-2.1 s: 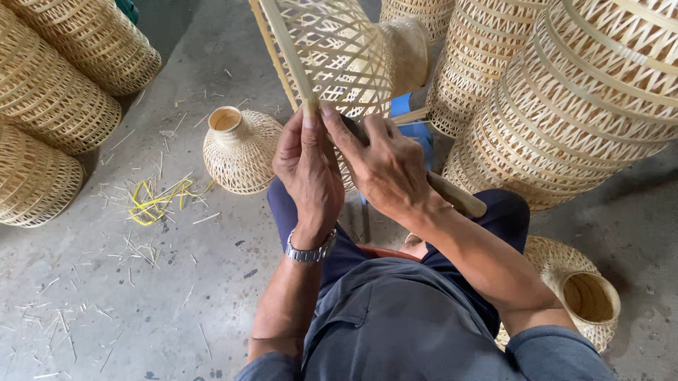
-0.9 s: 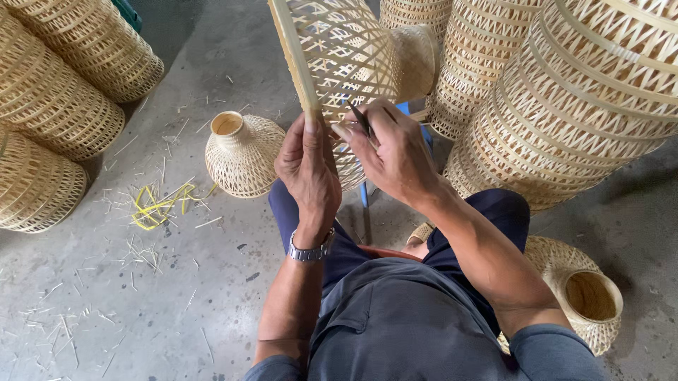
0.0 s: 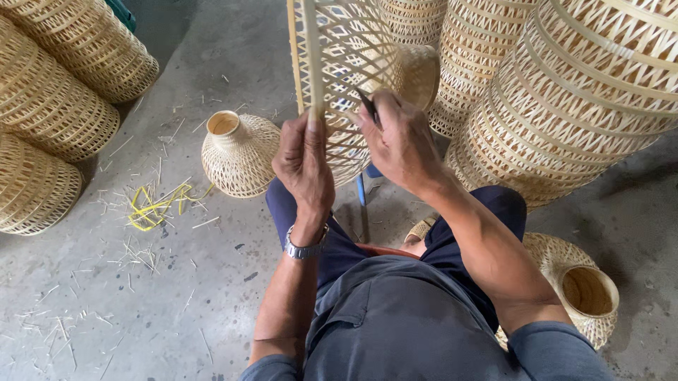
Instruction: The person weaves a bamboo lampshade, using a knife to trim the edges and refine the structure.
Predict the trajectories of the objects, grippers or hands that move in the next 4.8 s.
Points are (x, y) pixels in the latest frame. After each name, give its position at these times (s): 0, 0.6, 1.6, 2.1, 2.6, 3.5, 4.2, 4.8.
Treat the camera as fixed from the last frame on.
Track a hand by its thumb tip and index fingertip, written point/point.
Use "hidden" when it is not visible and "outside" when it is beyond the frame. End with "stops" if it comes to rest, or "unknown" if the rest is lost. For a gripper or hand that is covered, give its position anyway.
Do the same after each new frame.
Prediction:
open-weave bamboo lampshade: (358, 76) (358, 79) (366, 82) (375, 88) (381, 91) (328, 76) (310, 71) (301, 72)
wooden-handled knife: (397, 143) (486, 166) (474, 143) (484, 144) (491, 142) (402, 173) (388, 171) (403, 152)
left hand: (314, 124)/(317, 111) (254, 117)/(258, 100) (268, 131)/(264, 111) (274, 134)/(275, 114) (267, 121)/(273, 103) (262, 126)/(269, 106) (262, 132)/(266, 113) (238, 130)/(241, 109)
right hand: (359, 111)/(372, 117) (467, 116)/(474, 99) (442, 115)/(460, 98) (451, 114)/(466, 88) (462, 114)/(471, 101) (369, 151)/(366, 107) (318, 156)/(299, 115) (367, 121)/(372, 88)

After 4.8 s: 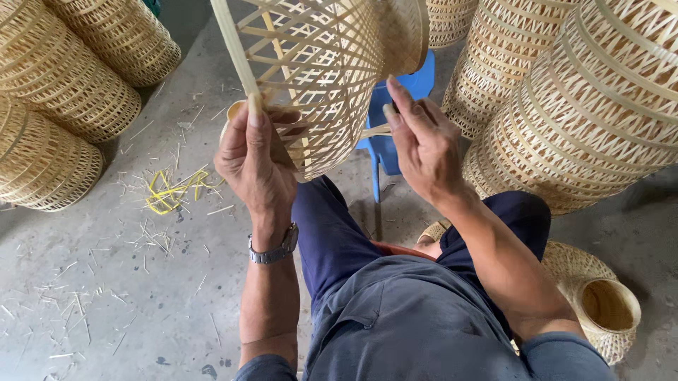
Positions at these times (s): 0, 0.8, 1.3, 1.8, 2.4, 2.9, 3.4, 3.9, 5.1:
open-weave bamboo lampshade: (323, 61) (330, 49) (323, 51) (320, 55) (337, 55) (361, 58) (373, 56) (369, 60) (357, 58)
wooden-handled knife: (424, 148) (381, 167) (380, 162) (394, 159) (352, 198) (439, 210) (426, 167) (408, 215) (421, 150)
left hand: (256, 119)/(261, 98) (256, 124)/(264, 105) (257, 127)/(263, 105) (261, 126)/(264, 105) (280, 124)/(285, 105) (262, 117)/(271, 97) (287, 119)/(294, 98) (271, 117)/(277, 96) (265, 117)/(273, 97)
right hand: (388, 114)/(395, 81) (329, 149)/(330, 78) (321, 141)/(323, 75) (331, 145)/(312, 107) (275, 210)/(246, 182) (348, 212)/(322, 159) (342, 144)/(319, 101) (320, 236)/(285, 197) (362, 120)/(368, 85)

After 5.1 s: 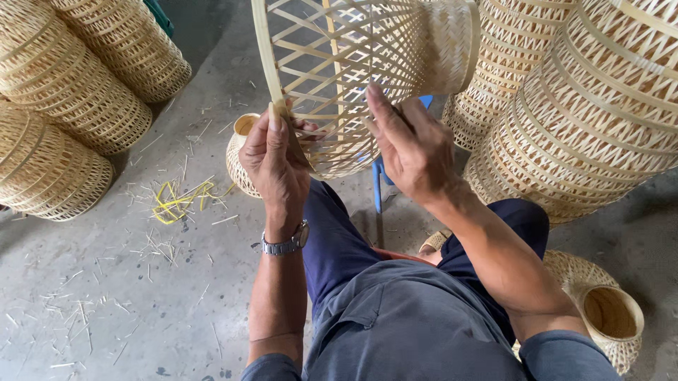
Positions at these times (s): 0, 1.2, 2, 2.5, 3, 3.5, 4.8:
open-weave bamboo lampshade: (362, 69) (374, 69) (382, 86) (379, 88) (381, 94) (353, 71) (290, 75)
wooden-handled knife: (422, 153) (378, 196) (497, 139) (498, 143) (500, 148) (417, 172) (346, 160)
left hand: (276, 122)/(284, 104) (297, 129)/(304, 112) (279, 128)/(280, 110) (279, 128)/(277, 120) (267, 122)/(274, 105) (274, 126)/(275, 108) (232, 157)/(233, 138)
right hand: (367, 126)/(372, 92) (313, 194)/(303, 155) (457, 103)/(469, 89) (463, 108)/(475, 101) (465, 119)/(477, 113) (389, 144)/(392, 102) (305, 144)/(312, 84)

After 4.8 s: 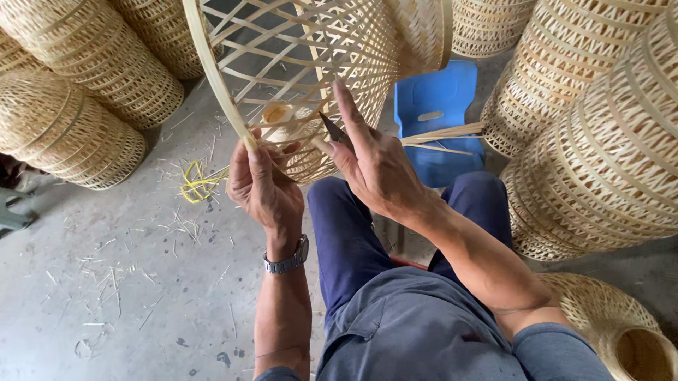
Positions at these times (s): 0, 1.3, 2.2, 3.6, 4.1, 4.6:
open-weave bamboo lampshade: (318, 66) (271, 42) (275, 39) (270, 44) (288, 44) (282, 33)
wooden-handled knife: (373, 164) (350, 136) (360, 136) (380, 120) (369, 117) (340, 117)
left hand: (253, 152)/(254, 131) (205, 125)/(207, 108) (198, 125)/(199, 107) (186, 108)/(191, 92) (191, 110)/(197, 96) (204, 113)/(208, 93)
right hand: (330, 144)/(342, 81) (311, 122)/(319, 59) (323, 130)/(306, 81) (326, 110)/(313, 65) (303, 118)/(292, 54) (299, 104)/(292, 52)

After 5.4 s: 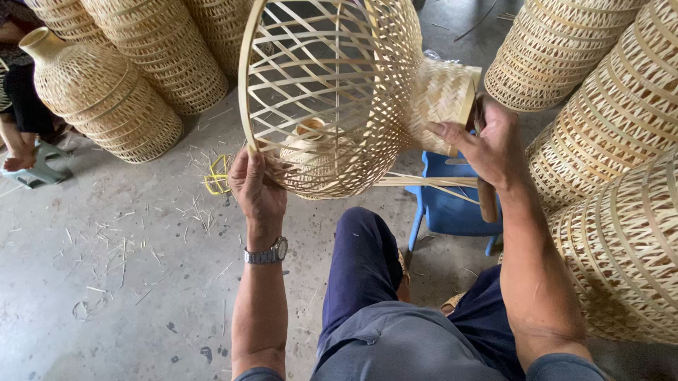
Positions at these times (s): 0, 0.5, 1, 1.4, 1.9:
open-weave bamboo lampshade: (355, 90) (367, 117) (371, 120) (381, 117) (379, 121)
wooden-handled knife: (484, 159) (475, 170) (481, 176) (484, 183) (486, 182)
left hand: (253, 156)/(259, 144) (277, 151)/(280, 141) (284, 158)/(281, 144) (330, 159)/(297, 141) (341, 155)/(323, 139)
right hand: (440, 126)/(448, 107) (438, 144)/(446, 133) (449, 153)/(456, 143) (447, 165)/(458, 155) (447, 162)/(459, 148)

